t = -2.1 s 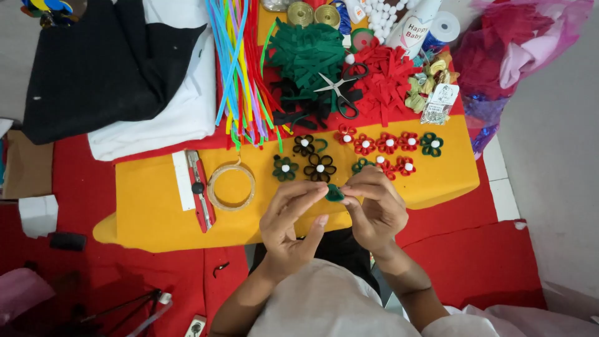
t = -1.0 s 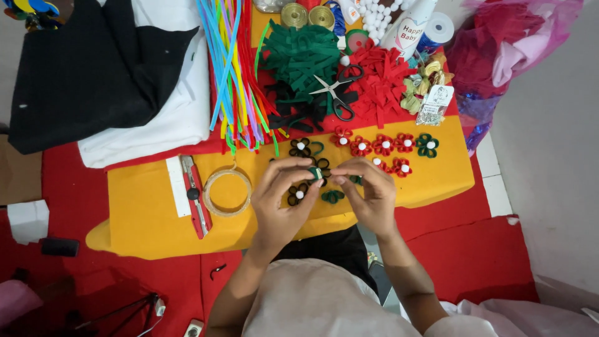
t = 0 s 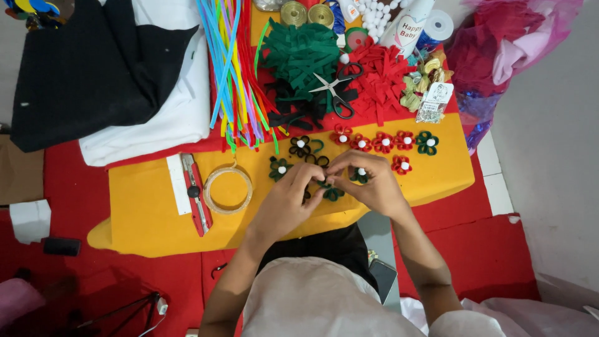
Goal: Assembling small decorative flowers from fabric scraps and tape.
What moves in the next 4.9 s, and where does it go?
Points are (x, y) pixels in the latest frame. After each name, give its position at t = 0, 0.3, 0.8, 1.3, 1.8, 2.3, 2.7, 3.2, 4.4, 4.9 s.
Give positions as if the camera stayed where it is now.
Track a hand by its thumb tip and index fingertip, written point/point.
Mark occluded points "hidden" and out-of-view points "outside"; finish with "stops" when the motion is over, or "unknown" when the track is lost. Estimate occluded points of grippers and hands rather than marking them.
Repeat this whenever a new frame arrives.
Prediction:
small green felt loop: (325, 182) (329, 181) (338, 176) (340, 180) (339, 184) (340, 184) (341, 186) (340, 185) stops
left hand: (321, 187)/(323, 178) (328, 186)/(331, 171) (329, 186)/(331, 168) (334, 200)/(333, 184) (333, 199)/(332, 185) (332, 199)/(333, 185) (336, 195)/(334, 186) (334, 198)/(333, 184) (326, 183)/(331, 186) (287, 193)/(290, 181)
right hand: (330, 177)/(329, 173) (338, 180)/(338, 177) (343, 175)/(339, 170) (343, 179)/(348, 179) (343, 184)/(350, 185) (349, 190)/(348, 181) (346, 186)/(349, 185) (348, 198)/(347, 183) (343, 183)/(350, 185) (365, 120)/(367, 116)

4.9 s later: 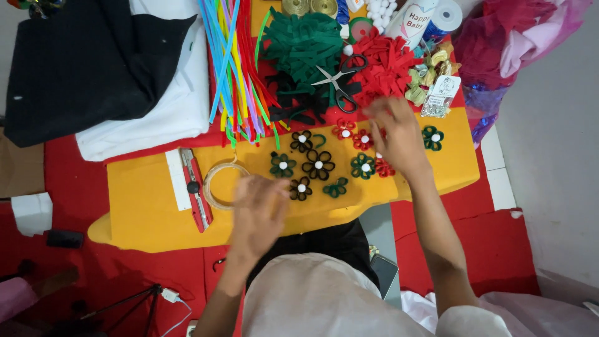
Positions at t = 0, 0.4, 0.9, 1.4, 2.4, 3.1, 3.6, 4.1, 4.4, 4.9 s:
green felt strip: hidden hidden hidden hidden hidden (323, 75) (324, 77) (327, 78) (326, 78) (320, 127)
left hand: (288, 193)/(291, 181) (247, 193)/(232, 167) (245, 193)/(233, 165) (246, 193)/(235, 165) (246, 191)/(236, 167) (246, 192)/(235, 167) (249, 186)/(238, 169) (250, 187)/(238, 169) (249, 187)/(238, 169) (288, 183)/(278, 153)
right hand: (368, 119)/(370, 115) (338, 74)/(337, 63) (323, 52)/(323, 31) (351, 23)/(342, 18) (322, 37)/(314, 26) (346, 40)/(344, 31) (342, 80)/(341, 70) (341, 73)/(343, 69) (334, 72)/(334, 70) (334, 128)/(329, 122)

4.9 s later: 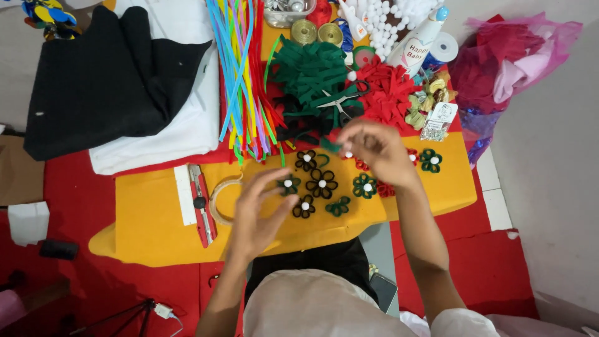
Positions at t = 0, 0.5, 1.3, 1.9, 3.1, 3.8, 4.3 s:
green felt strip: (329, 145) (321, 178) (319, 177) (313, 174) hidden hidden hidden
green felt strip: hidden hidden hidden hidden (354, 39) (370, 33) hidden
left hand: (298, 199)/(290, 170) (308, 184)/(308, 178) (308, 183)/(306, 169) (299, 176)/(299, 171) (308, 92)/(310, 87) (307, 67)/(306, 63) (287, 72)/(285, 51)
right hand: (343, 147)/(339, 141) (335, 177)/(334, 170) (327, 101)/(324, 89) (342, 86)/(328, 80) (359, 41)/(354, 30) (383, 24)/(380, 17) (337, 72)/(337, 54)

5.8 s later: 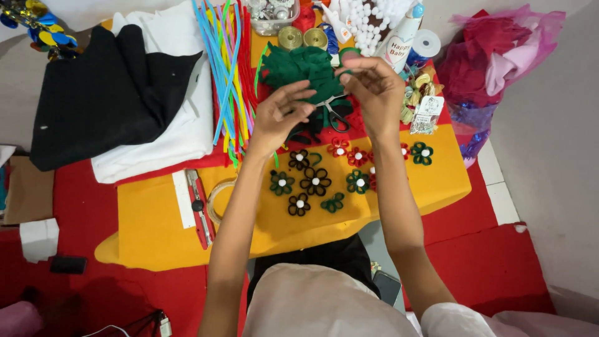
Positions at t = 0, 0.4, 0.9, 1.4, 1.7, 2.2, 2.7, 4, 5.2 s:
green felt strip: hidden hidden (293, 117) (301, 132) (303, 154) (303, 164) (314, 186) (316, 186) (316, 180)
left hand: (310, 111)/(306, 85) (266, 99)/(262, 82) (262, 131)/(264, 121) (291, 142)/(284, 124) (288, 154)/(285, 148) (284, 164)/(272, 163) (294, 180)/(295, 169) (309, 183)/(308, 177) (303, 178)/(305, 176)
right hand: (342, 77)/(347, 63) (335, 62)/(333, 56) (298, 122)/(299, 113) (318, 136)/(314, 131) (316, 158)/(312, 143) (322, 162)/(320, 163) (335, 174)/(328, 174) (323, 181)/(324, 172) (332, 174)/(330, 168)

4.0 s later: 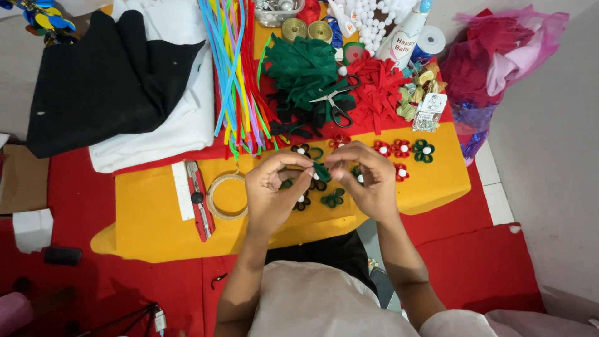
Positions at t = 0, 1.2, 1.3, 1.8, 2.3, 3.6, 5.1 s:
green felt strip: (321, 172) (321, 165) (322, 166) (314, 153) (324, 136) (311, 139) (311, 139)
black-handled scissors: (331, 96) (331, 96) (331, 96) (331, 96) (331, 93) (353, 77) (343, 114)
roll of yellow tape: (230, 196) (230, 196) (230, 196) (230, 196) (230, 196) (272, 192) (282, 200)
left hand: (312, 170)/(311, 164) (306, 165)/(309, 163) (308, 166)/(312, 164) (300, 154)/(305, 152) (317, 137)/(316, 137) (283, 226)/(258, 160) (288, 235)/(283, 176)
right hand: (327, 169)/(327, 160) (335, 162)/(334, 155) (329, 164)/(330, 158) (355, 122)/(352, 116) (345, 113)/(344, 88) (365, 96)/(378, 60) (356, 136)/(364, 132)

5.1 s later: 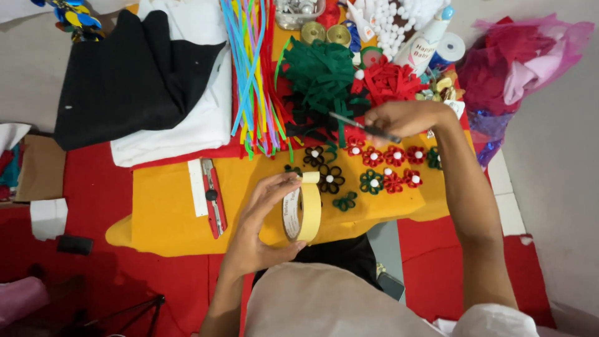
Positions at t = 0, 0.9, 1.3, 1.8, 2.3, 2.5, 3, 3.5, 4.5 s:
black-handled scissors: (363, 126) (350, 191) (351, 195) (354, 198) (355, 195) (355, 193) (346, 169) (345, 192) (317, 87)
roll of yellow tape: (301, 210) (312, 220) (315, 224) (316, 226) (315, 227) (313, 227) (261, 215) (249, 202) (249, 202)
small snippet of tape: hidden hidden hidden hidden hidden (327, 192) (320, 164) (318, 193) (308, 179)
left hand: (304, 243)/(302, 186) (310, 257)/(315, 196) (311, 260)/(318, 199) (312, 262)/(319, 201) (309, 263)/(318, 202) (308, 264)/(319, 203) (272, 240)/(259, 190) (312, 197)/(308, 191) (300, 178)/(304, 178)
right hand: (372, 148)/(379, 143) (385, 236)/(378, 189) (386, 232)/(377, 191) (386, 223)/(386, 191) (383, 211)/(383, 189) (384, 203)/(378, 182) (372, 179)/(373, 167) (361, 204)/(369, 188) (336, 98)/(336, 76)

